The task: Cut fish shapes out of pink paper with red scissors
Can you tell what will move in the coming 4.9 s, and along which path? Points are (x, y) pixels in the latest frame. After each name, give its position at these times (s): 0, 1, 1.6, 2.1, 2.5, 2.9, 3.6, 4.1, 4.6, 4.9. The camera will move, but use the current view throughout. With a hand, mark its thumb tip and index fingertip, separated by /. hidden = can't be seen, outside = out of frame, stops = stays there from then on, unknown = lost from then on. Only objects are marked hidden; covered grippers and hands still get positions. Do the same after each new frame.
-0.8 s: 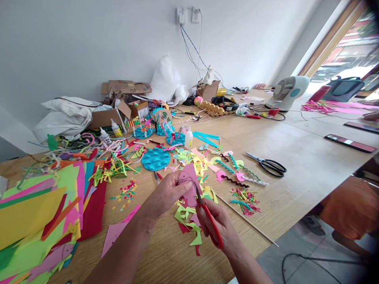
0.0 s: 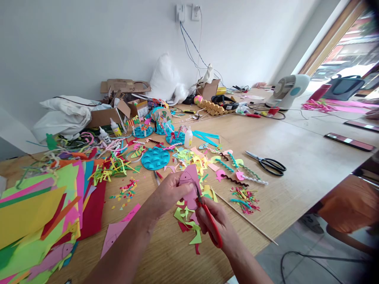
pink paper fish cutout: (191, 184) (191, 185) (191, 185) (190, 189) (189, 191) (187, 191) (186, 193) (186, 192) (194, 193) (194, 194)
left hand: (194, 186)/(194, 192) (194, 183)/(195, 189) (193, 181)/(190, 188) (193, 184)/(195, 191) (193, 185)/(193, 192) (192, 186)/(189, 193) (191, 187)/(190, 194) (192, 179)/(187, 187) (198, 181)/(196, 185) (197, 181)/(198, 185)

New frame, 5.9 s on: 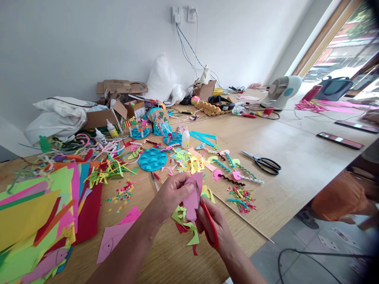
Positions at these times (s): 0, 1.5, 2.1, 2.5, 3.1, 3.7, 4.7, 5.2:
red scissors: (207, 215) (207, 215) (206, 216) (205, 216) (205, 215) (205, 215) (209, 223) (218, 225)
pink paper fish cutout: (192, 196) (192, 198) (189, 198) (189, 200) (188, 202) (188, 205) (181, 215) (182, 216)
left hand: (197, 184)/(196, 189) (196, 186)/(194, 190) (195, 183)/(193, 191) (195, 183)/(192, 192) (197, 186)/(190, 194) (199, 187)/(191, 196) (197, 199)/(198, 209) (201, 204)/(199, 211)
right hand: (196, 205)/(195, 218) (197, 206)/(196, 222) (196, 206)/(198, 222) (196, 206)/(198, 222) (195, 206)/(198, 223) (196, 207)/(199, 223) (199, 217)/(205, 231) (206, 219)/(215, 234)

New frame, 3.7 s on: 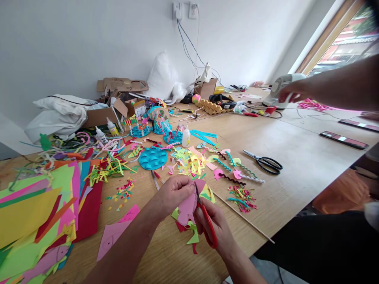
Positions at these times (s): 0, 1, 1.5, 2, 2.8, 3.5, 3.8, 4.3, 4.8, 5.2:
red scissors: (205, 215) (210, 222) (218, 225) (220, 230) (208, 223) (208, 224) (209, 226) (210, 228) (208, 230) (201, 222)
pink paper fish cutout: (188, 204) (181, 215) (183, 216) (179, 217) (172, 220) (173, 220) (172, 220) (167, 223) (158, 227) (135, 218)
left hand: (199, 187)/(191, 195) (198, 198)/(198, 208) (201, 203)/(199, 210) unknown
right hand: (196, 206)/(199, 222) (199, 216)/(205, 230) (206, 219)/(215, 234) (207, 225)/(222, 237) (198, 222)/(207, 234) (196, 222)/(207, 234) (197, 223)/(210, 234) (196, 227)/(215, 234) (192, 232)/(211, 235) (190, 221)/(202, 232)

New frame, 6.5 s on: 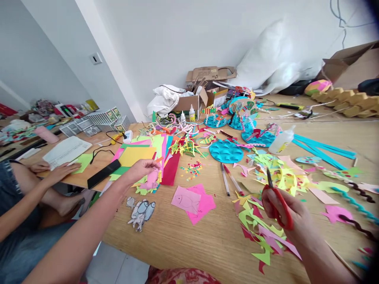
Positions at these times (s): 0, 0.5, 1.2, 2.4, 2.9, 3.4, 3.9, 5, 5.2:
red scissors: (277, 197) (270, 197) (269, 198) (279, 196) (274, 199) (244, 190) (244, 189) (271, 175) (301, 174)
pink paper fish cutout: (152, 177) (152, 186) (148, 186) stops
pink paper rectangle with fish outline: (186, 200) (186, 200) (188, 201) (227, 175) (200, 179) (193, 188) (186, 185) (229, 161) (246, 160)
bright pink paper scrap: hidden hidden hidden hidden (246, 197) (237, 197) (237, 195) hidden hidden
left hand: (157, 170)/(159, 170) (152, 181)/(156, 182) (182, 202)/(190, 191) (228, 172)/(223, 166) (201, 176)/(201, 168) (194, 184)/(193, 180) (186, 182)/(186, 174) (229, 162)/(227, 150) (248, 161)/(245, 151)
right hand: (265, 189)/(270, 210) (259, 191)/(263, 208) (257, 191)/(263, 207) (261, 192)/(265, 199) (257, 193)/(266, 199) (248, 193)/(241, 189) (248, 191)/(243, 189) (246, 177)/(252, 175) (267, 174)/(276, 173)

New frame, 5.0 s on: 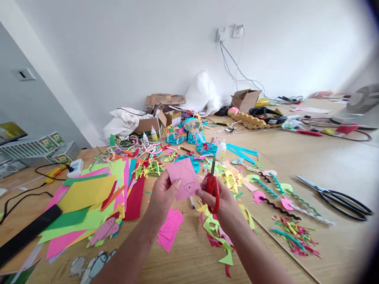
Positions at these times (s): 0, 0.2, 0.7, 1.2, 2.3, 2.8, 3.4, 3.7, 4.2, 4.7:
red scissors: (213, 184) (227, 178) (234, 203) (228, 210) (228, 209) (228, 209) (232, 211) (233, 211) stops
pink paper rectangle with fish outline: (184, 178) (195, 175) (198, 166) (197, 168) (200, 169) (201, 170) (205, 172) (206, 172) stops
left hand: (183, 180)/(181, 169) (196, 177)/(194, 168) (210, 172)/(208, 163) (211, 173)/(207, 170) (213, 174)/(210, 172) (215, 176)/(211, 173) (219, 179)/(215, 181) (220, 179)/(216, 182) (220, 180)/(218, 181) (223, 181)/(219, 182)
right hand: (197, 190)/(202, 187) (209, 184)/(215, 181) (224, 193)/(224, 207) (216, 197)/(216, 213) (219, 196)/(215, 212) (220, 199)/(219, 218) (223, 198)/(218, 213) (223, 199)/(221, 215) (224, 202)/(225, 220) (224, 201)/(223, 219)

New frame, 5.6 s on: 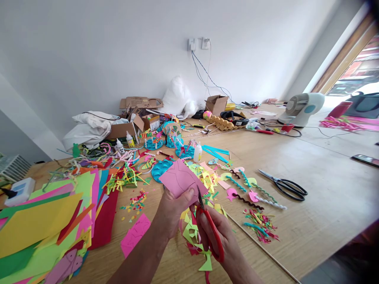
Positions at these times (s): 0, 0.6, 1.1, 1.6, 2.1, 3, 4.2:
red scissors: (207, 221) (209, 221) (209, 221) (210, 221) (210, 222) (213, 223) (215, 224)
pink paper rectangle with fish outline: (182, 181) (185, 182) (185, 182) (186, 184) (186, 185) (190, 187) (193, 190)
left hand: (196, 188)/(192, 190) (198, 191)/(195, 191) (197, 189)/(193, 188) (199, 191)/(198, 185) (199, 192)/(196, 192) (203, 196)/(202, 194) (206, 201)/(204, 195)
right hand: (198, 211)/(201, 231) (200, 211)/(202, 230) (201, 212)/(203, 232) (201, 212)/(201, 231) (203, 213)/(205, 233) (204, 214)/(207, 235) (206, 215)/(207, 233)

